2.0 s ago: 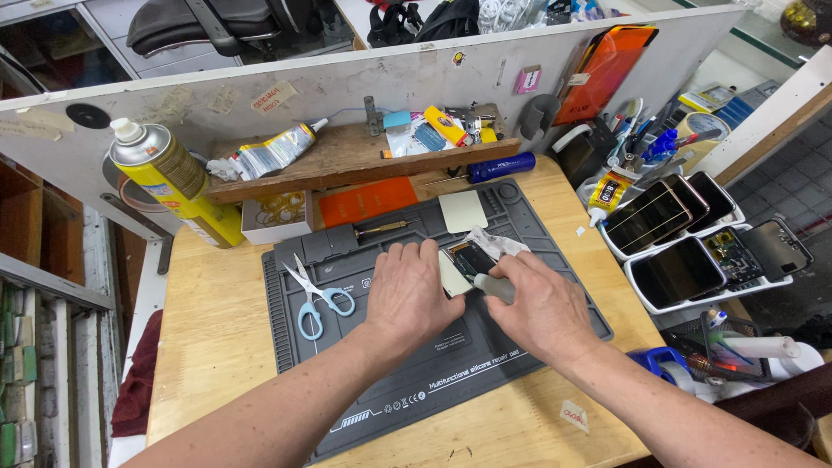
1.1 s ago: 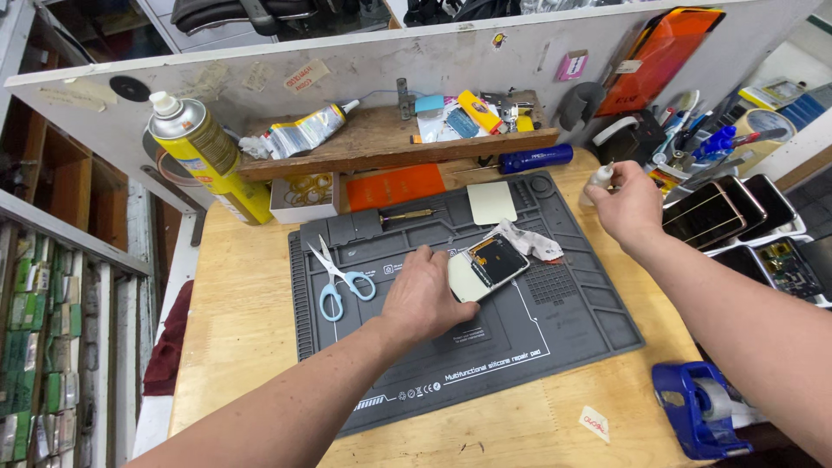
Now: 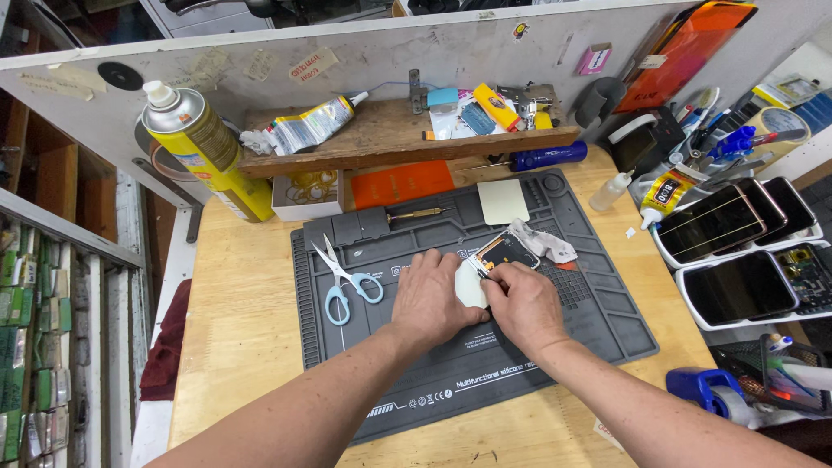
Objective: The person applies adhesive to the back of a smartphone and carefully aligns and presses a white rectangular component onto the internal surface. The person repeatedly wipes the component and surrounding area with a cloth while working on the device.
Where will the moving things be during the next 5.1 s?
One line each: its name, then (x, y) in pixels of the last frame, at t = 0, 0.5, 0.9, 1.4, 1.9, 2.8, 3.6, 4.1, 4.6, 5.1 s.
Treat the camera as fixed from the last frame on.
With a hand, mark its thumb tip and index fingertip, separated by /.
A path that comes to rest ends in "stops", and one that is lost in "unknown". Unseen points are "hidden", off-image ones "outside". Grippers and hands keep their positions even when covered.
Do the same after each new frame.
partly disassembled cream flip smartphone: (482, 273) (481, 270) (480, 269) (474, 267) (475, 270) (503, 289) (473, 291) (474, 290) (484, 291) (493, 298)
small dark pry tool: (484, 273) (486, 270) (482, 268) (474, 258) (477, 259) (592, 263) (507, 266) (509, 266) (513, 265) (515, 265)
left hand: (485, 319)/(459, 269) (489, 316)/(460, 268) (485, 314)/(460, 271) (479, 303)/(458, 262) (485, 301)/(460, 273) (490, 280)/(484, 284) (479, 309)/(474, 318) (467, 307)/(475, 310) (486, 327)/(481, 298) (467, 333)/(485, 254)
right hand: (486, 282)/(494, 283) (486, 285)/(496, 281) (485, 275)/(492, 275) (478, 264)/(483, 262) (483, 267)/(486, 266) (595, 266)/(592, 270) (512, 271)/(514, 265) (513, 271)/(517, 268) (518, 271)/(522, 264) (522, 271)/(525, 266)

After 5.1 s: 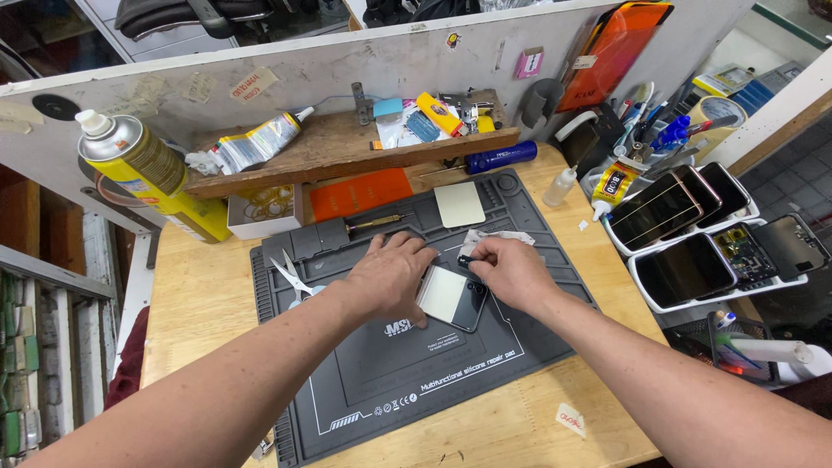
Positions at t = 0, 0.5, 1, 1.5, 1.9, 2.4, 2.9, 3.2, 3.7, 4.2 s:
small dark pry tool: (465, 261) (448, 250) (430, 256) (432, 260) (430, 260) (431, 259) (431, 259) (429, 257) (425, 257) (423, 254)
left hand: (418, 331)/(433, 253) (426, 322)/(416, 260) (425, 325)/(411, 271) (424, 325)/(410, 274) (425, 326)/(410, 272) (424, 325)/(410, 274) (425, 325)/(411, 274) (423, 323)/(411, 270) stops
right hand: (471, 267)/(476, 262) (456, 254)/(463, 246) (445, 261)/(450, 256) (443, 263)/(447, 257) (442, 262)/(448, 257) (442, 263)/(448, 257) (443, 264)/(449, 258) (440, 263)/(447, 258) stops

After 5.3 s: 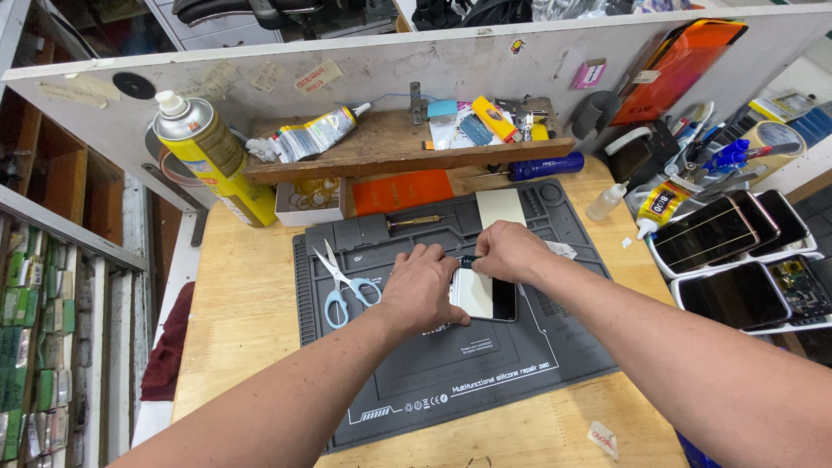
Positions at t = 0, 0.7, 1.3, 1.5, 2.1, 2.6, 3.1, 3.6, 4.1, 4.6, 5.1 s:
small dark pry tool: (468, 261) (474, 262) (474, 264) (473, 264) (476, 263) (487, 267) stops
crumpled whitish cloth: (560, 250) (560, 250) (560, 250) (560, 250) (560, 250) (560, 250) (576, 231) (486, 203) (462, 197) stops
small orange and clear plastic film: hidden hidden hidden hidden hidden (568, 278) (628, 277) (592, 243) (515, 232) (547, 231) (605, 249)
left hand: (466, 328)/(455, 272) (465, 328)/(455, 272) (466, 328)/(464, 275) (466, 329)/(463, 277) (464, 331)/(456, 274) (494, 283)/(488, 246) (565, 231)/(553, 231) (473, 214)/(472, 207) (491, 218)/(494, 222) (513, 234)/(515, 245) (576, 267)/(575, 266)
right hand: (479, 270)/(487, 266) (483, 270)/(483, 263) (483, 271)/(485, 261) (484, 270)/(485, 263) (487, 274)/(487, 248) (566, 282)/(578, 268) (618, 284)/(617, 275) (591, 246)/(585, 251) (527, 234)/(523, 242) (569, 220)/(560, 222) (610, 225)/(600, 226)

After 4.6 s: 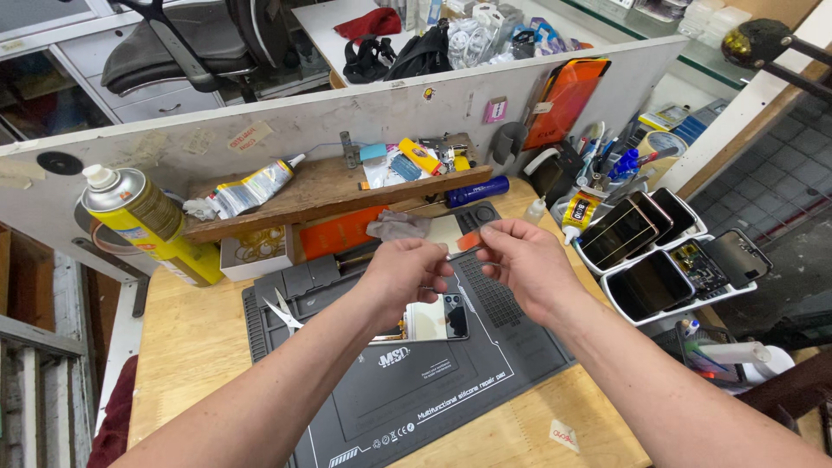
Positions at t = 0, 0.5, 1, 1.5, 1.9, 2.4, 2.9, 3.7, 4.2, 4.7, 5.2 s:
partly disassembled cream flip smartphone: (416, 320) (416, 320) (416, 320) (416, 320) (416, 320) (416, 320) (416, 320) (416, 320) (432, 311) stops
small orange and clear plastic film: (468, 242) (512, 248) (502, 244) (456, 279) (447, 274) hidden hidden hidden hidden hidden (451, 258)
left hand: (444, 249)/(448, 258) (500, 269)/(500, 269) (463, 246)/(461, 251) (440, 281)/(440, 273) (435, 278)/(434, 273) (431, 278)/(432, 270) (430, 278)/(431, 271) (425, 280)/(427, 274) (426, 337)/(406, 290) (428, 341)/(409, 289) (425, 345)/(410, 287)
right hand: (488, 230)/(482, 233) (520, 229)/(513, 231) (508, 250)/(504, 249) (464, 283)/(462, 280) (455, 280)/(455, 274) (448, 279)/(447, 274) (449, 279)/(446, 275) (444, 281)/(442, 276) (444, 281)/(440, 274) (435, 283)/(431, 277) (455, 262)/(455, 260)

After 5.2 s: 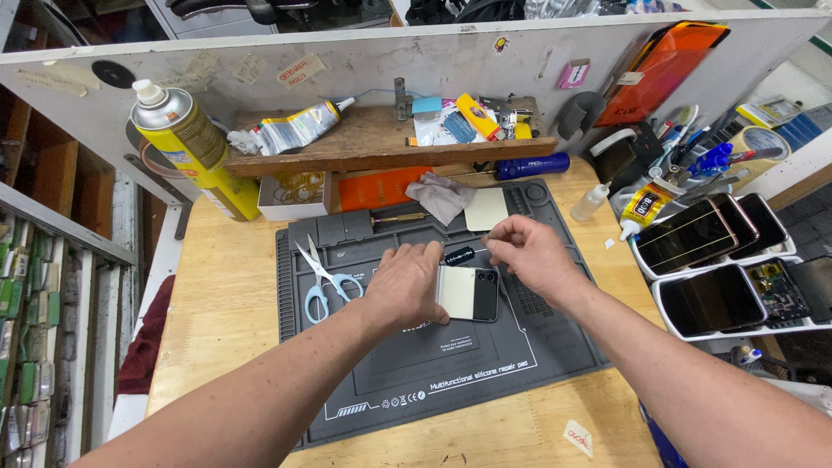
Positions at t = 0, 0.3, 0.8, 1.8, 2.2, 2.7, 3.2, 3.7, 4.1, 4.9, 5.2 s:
small orange and clear plastic film: (486, 239) (505, 240) hidden hidden hidden hidden (505, 268) (479, 270) (461, 270) hidden hidden
left hand: (443, 326)/(437, 262) (449, 294)/(440, 265) (452, 294)/(439, 267) (452, 302)/(440, 279) (452, 303)/(442, 273) (456, 280)/(453, 267) (454, 267)/(450, 268) stops
right hand: (490, 244)/(490, 241) (506, 244)/(505, 220) (492, 244)/(490, 232) (466, 275)/(470, 266) (468, 279)/(472, 274) (511, 275)/(513, 259) (511, 276)/(517, 266) (485, 273)/(483, 267) (471, 273)/(469, 267) stops

